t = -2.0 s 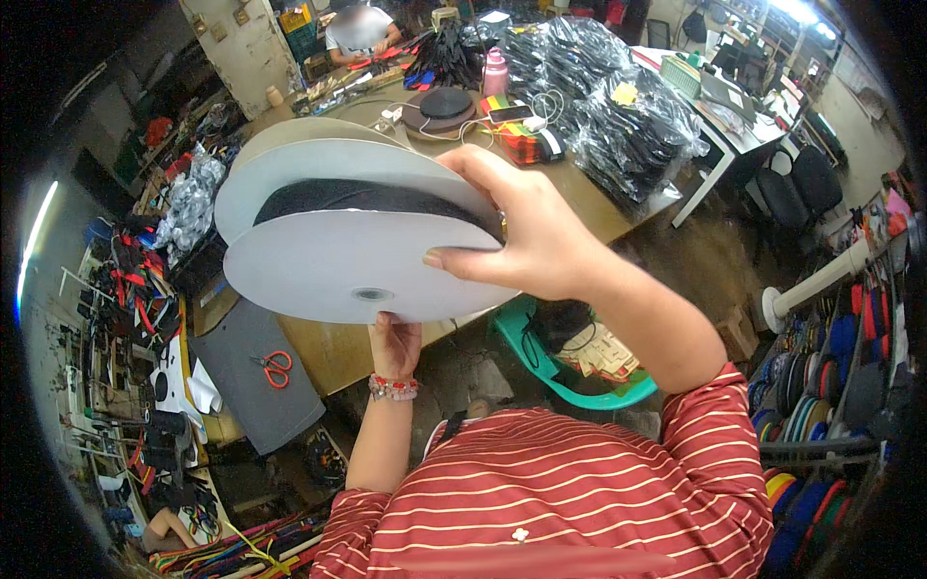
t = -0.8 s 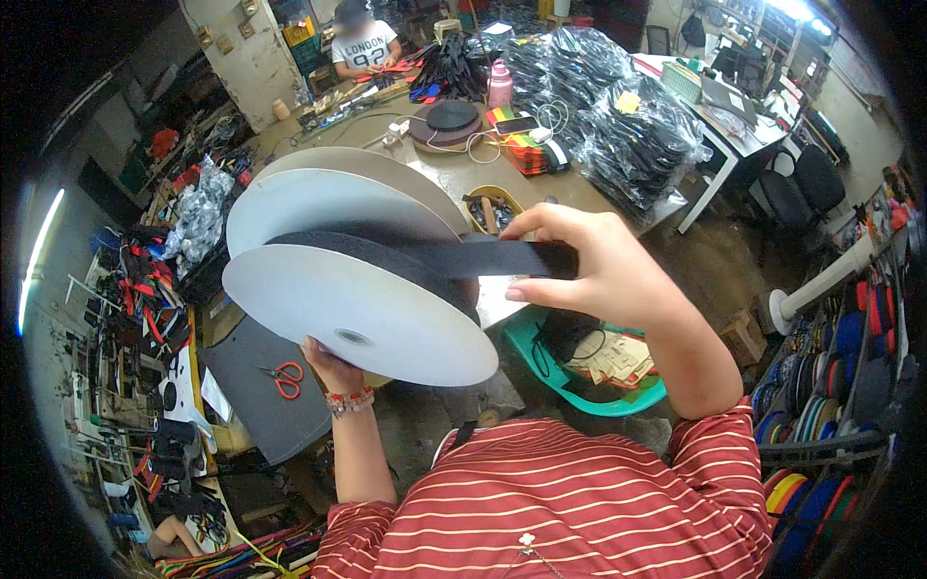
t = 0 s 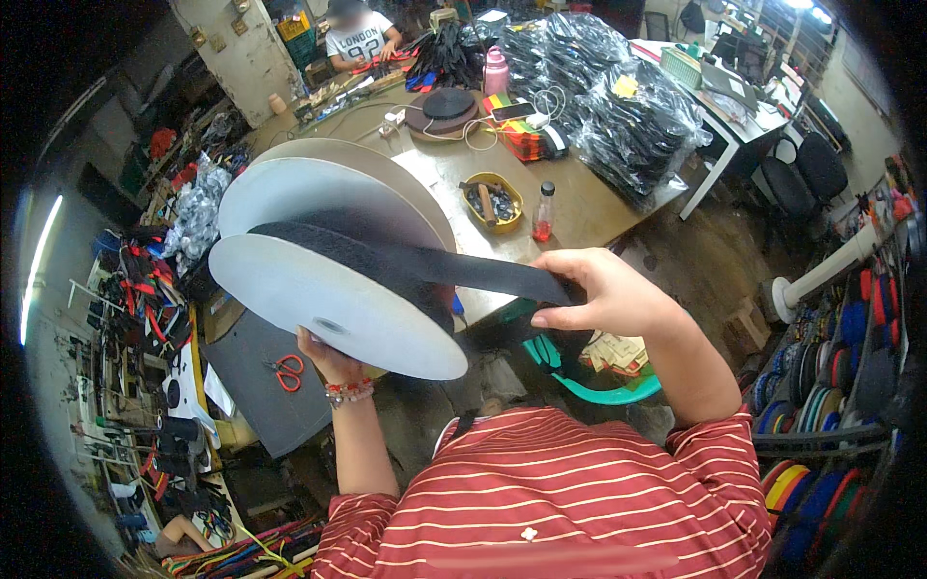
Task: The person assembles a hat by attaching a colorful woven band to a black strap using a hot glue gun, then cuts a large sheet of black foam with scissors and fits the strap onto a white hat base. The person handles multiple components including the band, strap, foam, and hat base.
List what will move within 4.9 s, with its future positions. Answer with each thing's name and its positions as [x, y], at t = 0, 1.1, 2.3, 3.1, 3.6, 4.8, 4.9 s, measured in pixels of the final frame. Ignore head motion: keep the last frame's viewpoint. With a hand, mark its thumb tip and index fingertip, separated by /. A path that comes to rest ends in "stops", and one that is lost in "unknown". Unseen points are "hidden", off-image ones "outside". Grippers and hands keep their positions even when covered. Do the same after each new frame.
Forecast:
black tape roll with one white disc: [340, 294] [402, 396] [335, 426] [343, 509] [366, 473] [377, 481] [374, 466]
tape spool with two white discs: [333, 191] [410, 331] [666, 253] [650, 270] [665, 194] [620, 242] [595, 217]
left hand: [294, 326]/[306, 297] [357, 395]/[371, 382] [291, 416]/[288, 405] [311, 498]/[305, 494] [339, 464]/[328, 457] [350, 482]/[333, 471] [350, 471]/[332, 455]
right hand: [545, 318]/[530, 281] [423, 327]/[428, 309] [704, 271]/[697, 263] [692, 238]/[692, 227] [712, 198]/[721, 190] [636, 273]/[636, 273] [594, 252]/[590, 278]

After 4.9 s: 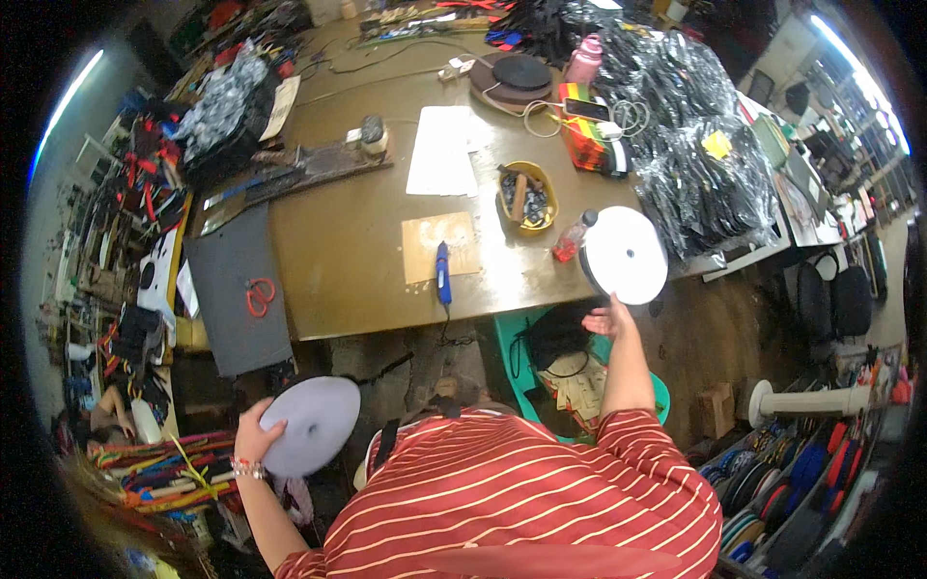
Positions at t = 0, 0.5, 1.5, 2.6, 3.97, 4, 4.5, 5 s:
black tape roll with one white disc: [309, 427] [309, 380] [346, 334] [408, 285] [647, 230] [639, 221] [623, 235] [625, 235]
tape spool with two white discs: [624, 255] [598, 235] stops
left hand: [284, 426]/[272, 403] [276, 406]/[277, 365] [325, 363]/[300, 289] [290, 332]/[167, 224] [442, 390]/[438, 378] [430, 392]/[424, 381] [367, 429]/[363, 430] [419, 342]/[418, 342]
right hand: [607, 288]/[592, 311] [387, 416]/[341, 330] [392, 341]/[387, 298] [498, 322]/[502, 287] [656, 266]/[660, 238] [649, 255]/[649, 226] [582, 289]/[600, 255] [602, 548]/[610, 547]

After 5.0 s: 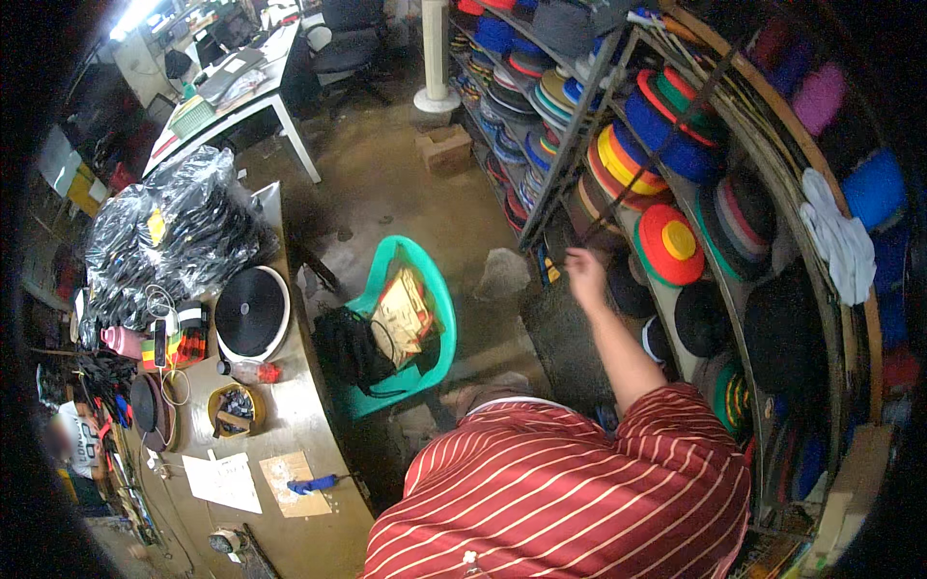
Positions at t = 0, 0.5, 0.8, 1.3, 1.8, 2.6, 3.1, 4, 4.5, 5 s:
left hand: [396, 483]/[397, 482] [355, 429]/[370, 364] unknown
right hand: [569, 262]/[568, 253] [560, 385]/[563, 380] [478, 403]/[473, 391] [414, 437]/[405, 434] [434, 477]/[430, 473] [462, 514]/[456, 504] [457, 461]/[456, 461] [414, 473]/[420, 466] [450, 458]/[464, 451] [449, 419]/[447, 412]

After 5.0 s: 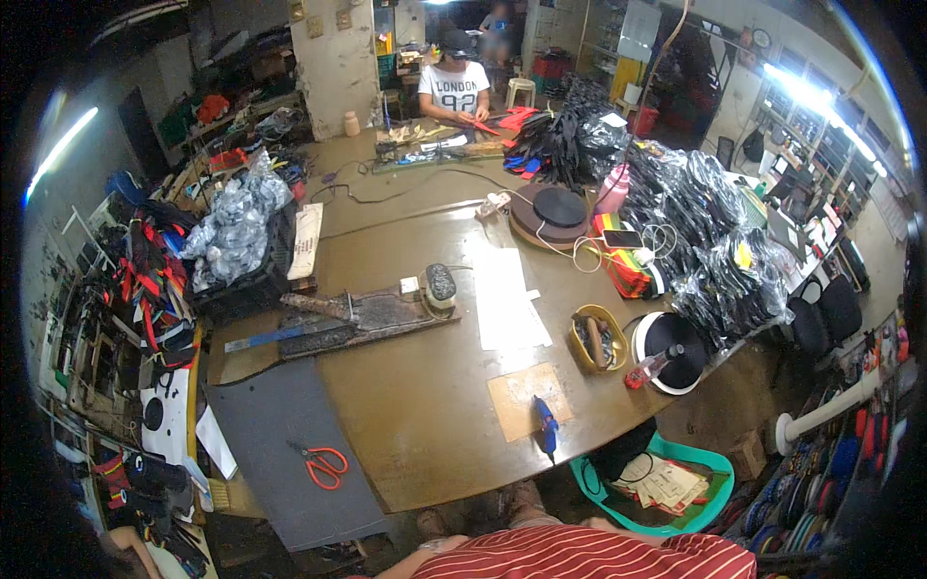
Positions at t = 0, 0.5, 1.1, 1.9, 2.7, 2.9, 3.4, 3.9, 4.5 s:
left hand: [469, 551]/[474, 547] [384, 573]/[384, 574] [390, 558]/[392, 558] [379, 522]/[382, 523] [382, 534]/[394, 518] [443, 569]/outside outside/[418, 561] outside outside/[327, 562]
right hand: [574, 536]/[573, 531] [450, 446]/[445, 433] [463, 448]/[453, 429] [455, 449]/[448, 431] [437, 445]/[436, 427] [454, 529]/[454, 531] [390, 560]/outside [435, 460]/[425, 444] [436, 454]/[429, 431]

